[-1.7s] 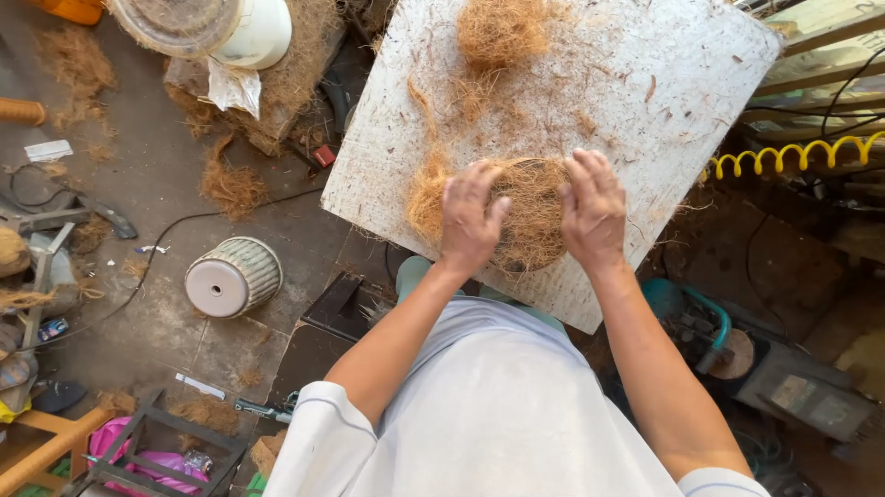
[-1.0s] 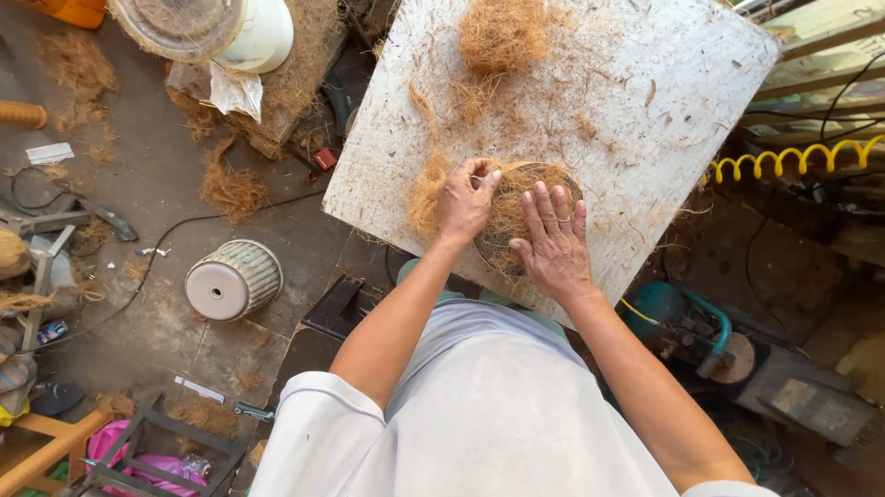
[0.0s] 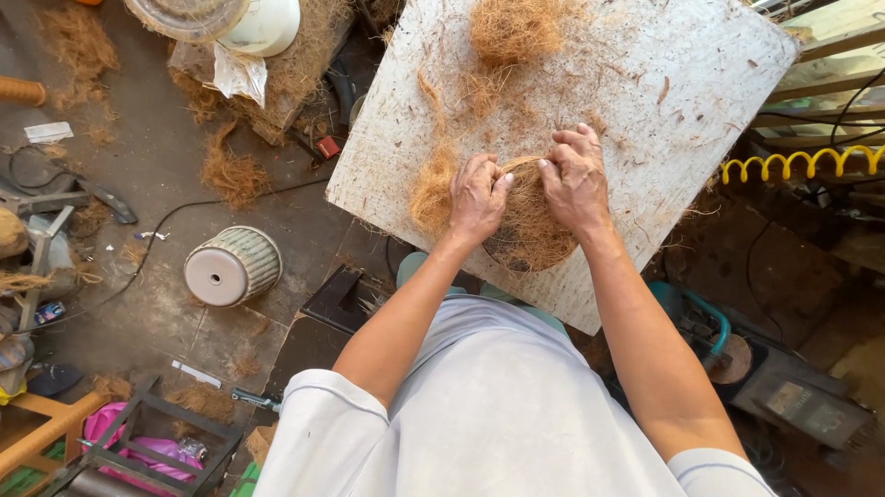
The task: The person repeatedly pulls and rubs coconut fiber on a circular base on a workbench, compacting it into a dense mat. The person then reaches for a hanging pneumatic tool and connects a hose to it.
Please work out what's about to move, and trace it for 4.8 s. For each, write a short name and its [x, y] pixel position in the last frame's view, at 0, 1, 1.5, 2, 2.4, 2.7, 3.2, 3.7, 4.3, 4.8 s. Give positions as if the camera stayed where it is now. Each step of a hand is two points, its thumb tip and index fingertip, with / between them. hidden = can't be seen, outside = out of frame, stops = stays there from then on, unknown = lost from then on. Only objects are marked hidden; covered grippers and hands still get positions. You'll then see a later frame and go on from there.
large clump of coconut fiber: [514, 26] [514, 26] [514, 26] [514, 26] [511, 10] [533, 30] [537, 14] [531, 41] stops
small tuft of coconut fiber: hidden hidden hidden hidden hidden hidden [711, 48] [604, 199] [569, 206] [578, 229]
left hand: [507, 177]/[504, 187] [546, 229]/[562, 195] [554, 233]/[559, 189] [566, 243]/[568, 188] [519, 111]/[508, 55] [503, 51]/outside [530, 23]/outside [610, 187]/[595, 162] [573, 169]/[570, 181] [456, 119]/[428, 85]
right hand: [541, 162]/[543, 169] [571, 177]/[581, 173] [569, 171]/[569, 173] [595, 134]/[601, 118] [548, 43]/[526, 17] [559, 30]/[556, 26] [731, 45]/[733, 48] [614, 197]/[613, 195] [576, 206]/[580, 196] [582, 236]/[594, 212]

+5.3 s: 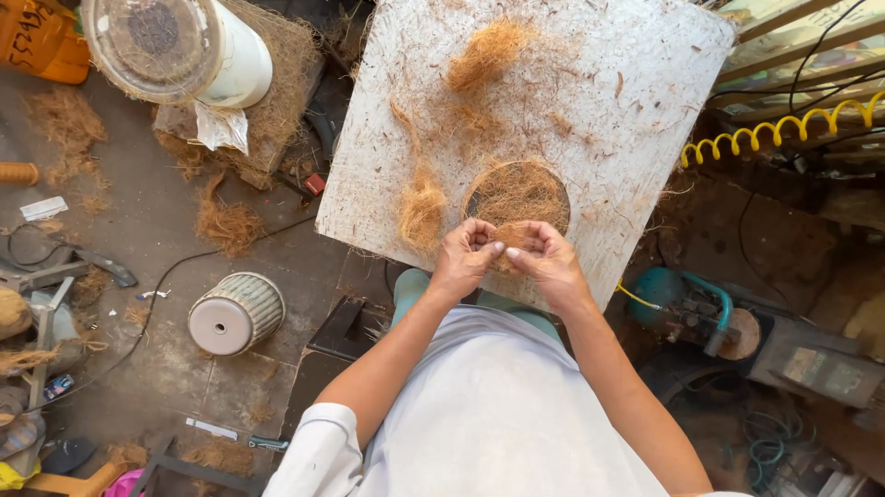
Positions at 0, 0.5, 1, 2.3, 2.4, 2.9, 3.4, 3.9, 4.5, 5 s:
small tuft of coconut fiber: [510, 237] [502, 253] [491, 248] [496, 253] [497, 252] [495, 251] [498, 255] [504, 259] [500, 260] [508, 264]
left hand: [499, 244]/[493, 231] [483, 245]/[477, 232] [476, 249]/[470, 224] [475, 252]/[471, 208] [483, 258]/[479, 211] [489, 270]/[489, 224] [477, 255]/[475, 228] [483, 256]/[487, 251] [484, 263]/[492, 248] [491, 278]/[506, 267]
right hand: [505, 253]/[514, 226] [522, 254]/[529, 246] [512, 259]/[518, 251] [512, 263]/[526, 254] [507, 261]/[521, 251] [498, 266]/[515, 247] [511, 264]/[525, 254] [503, 266]/[518, 252] [518, 262]/[522, 254] [521, 266]/[527, 257]

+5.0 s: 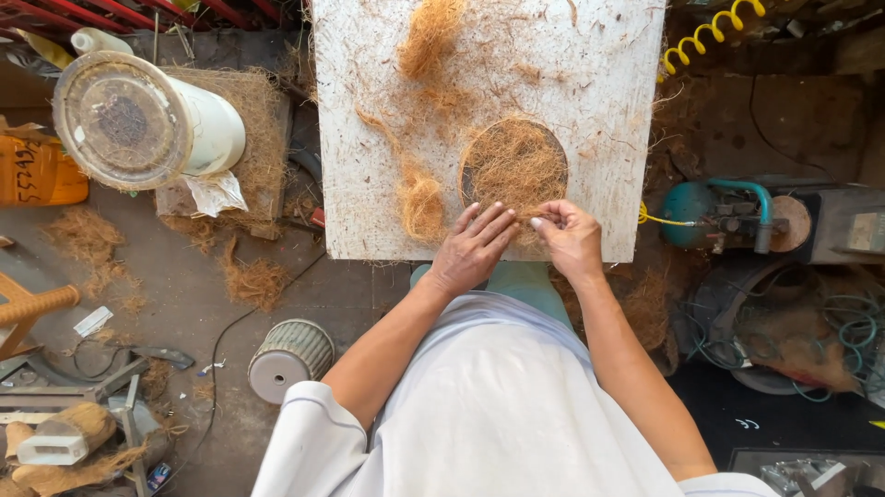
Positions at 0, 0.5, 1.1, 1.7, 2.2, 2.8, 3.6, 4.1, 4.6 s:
left hand: [508, 243]/[519, 227] [504, 266]/[523, 225] [529, 272]/[536, 228] [520, 267]/[527, 225] [540, 248]/[542, 204] [530, 244]/[527, 208] [529, 240]/[532, 221] [536, 258]/[539, 227] [534, 243]/[527, 217]
right hand: [533, 222]/[537, 210] [545, 216]/[545, 212] [554, 207]/[549, 204] [548, 208]/[552, 202] [589, 178]/[593, 175] [540, 210]/[544, 206] [549, 210]/[552, 207] [560, 197]/[564, 196] [541, 194]/[533, 199]

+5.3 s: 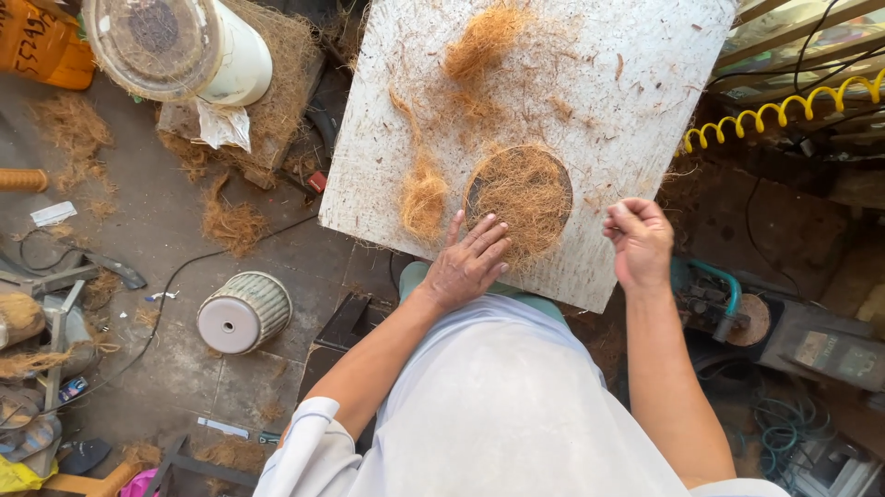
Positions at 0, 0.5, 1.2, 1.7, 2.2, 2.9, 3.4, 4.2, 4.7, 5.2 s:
left hand: [510, 265]/[510, 242] [537, 255]/[540, 215] stops
right hand: [617, 205]/[624, 204] [577, 214]/[586, 200] [653, 190]/[656, 191] [570, 196]/[572, 190] [604, 187]/[604, 187] [562, 201]/[550, 202] [562, 199]/[560, 200] [560, 199]/[547, 201] [557, 197]/[553, 201] [607, 188]/[608, 180]

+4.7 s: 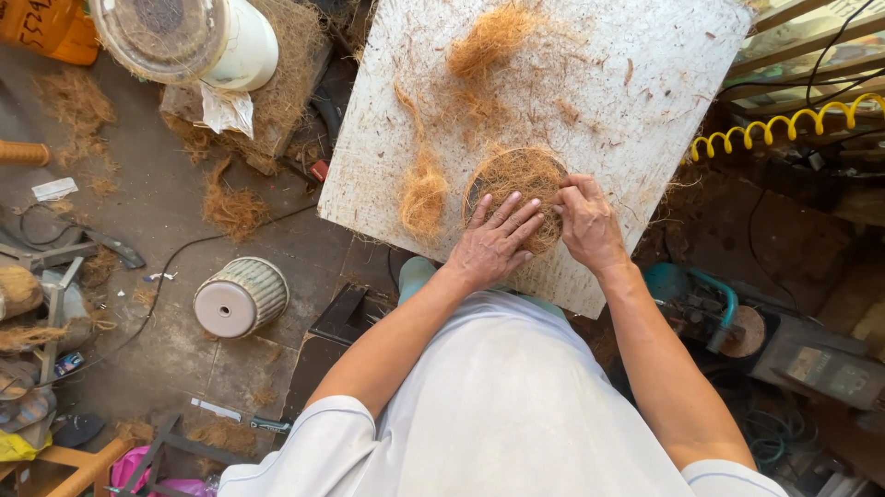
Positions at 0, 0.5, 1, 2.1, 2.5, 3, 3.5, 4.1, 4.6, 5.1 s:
large clump of coconut fiber: [489, 41] [489, 41] [489, 41] [498, 47] [495, 56] [459, 69] stops
small tuft of coconut fiber: hidden hidden hidden hidden [569, 52] [607, 175] [498, 226] [496, 230] [490, 231] [491, 238]
left hand: [531, 257]/[542, 216] [532, 258]/[544, 215] [503, 208]/[504, 177] [477, 46]/[486, 36] [455, 38]/[462, 26] [439, 69]/[408, 39] [483, 227]/[476, 206] [473, 229]/[473, 209] [469, 227]/[465, 201] [474, 233]/[472, 202]
right hand: [558, 202]/[554, 206] [608, 195]/[610, 187] [574, 187]/[590, 166] [526, 42]/[523, 44] [588, 41]/[585, 47] [626, 173]/[626, 165] [518, 226]/[523, 217] [504, 230]/[520, 212] [505, 232]/[514, 222] [504, 236]/[518, 228]

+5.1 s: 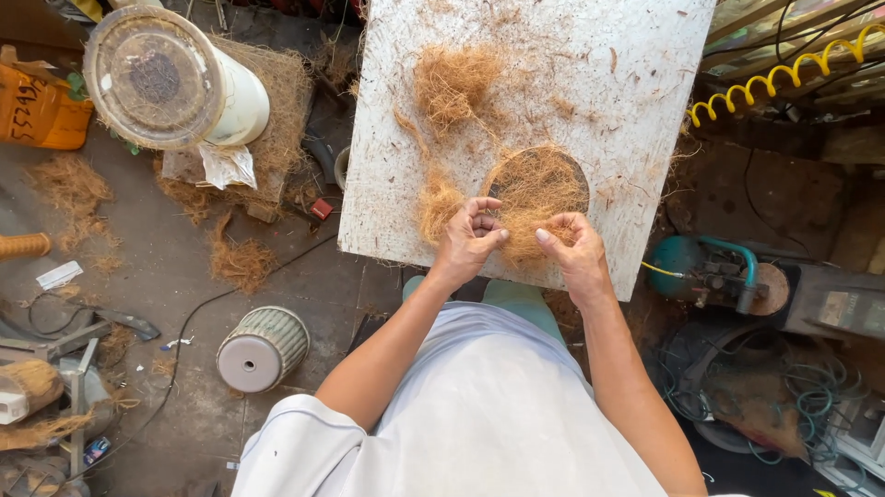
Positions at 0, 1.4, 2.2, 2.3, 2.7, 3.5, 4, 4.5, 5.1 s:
small tuft of coconut fiber: [524, 236] [530, 241] [548, 242] [607, 241] [587, 233] [576, 207] [573, 203] [560, 201] [562, 194]
left hand: [506, 235]/[499, 205] [506, 272]/[512, 240] [512, 281]/[516, 235] [516, 277]/[518, 235] [571, 253]/[564, 223] [568, 220]/[554, 197] [559, 224]/[550, 199] [571, 273]/[587, 225] [582, 264]/[593, 212]
right hand: [537, 232]/[548, 222] [544, 240]/[552, 229] [586, 239]/[590, 226] [615, 230]/[615, 223] [597, 221]/[608, 209] [598, 208]/[600, 199] [594, 202]/[595, 196] [589, 196]/[589, 193] [596, 191]/[595, 180]

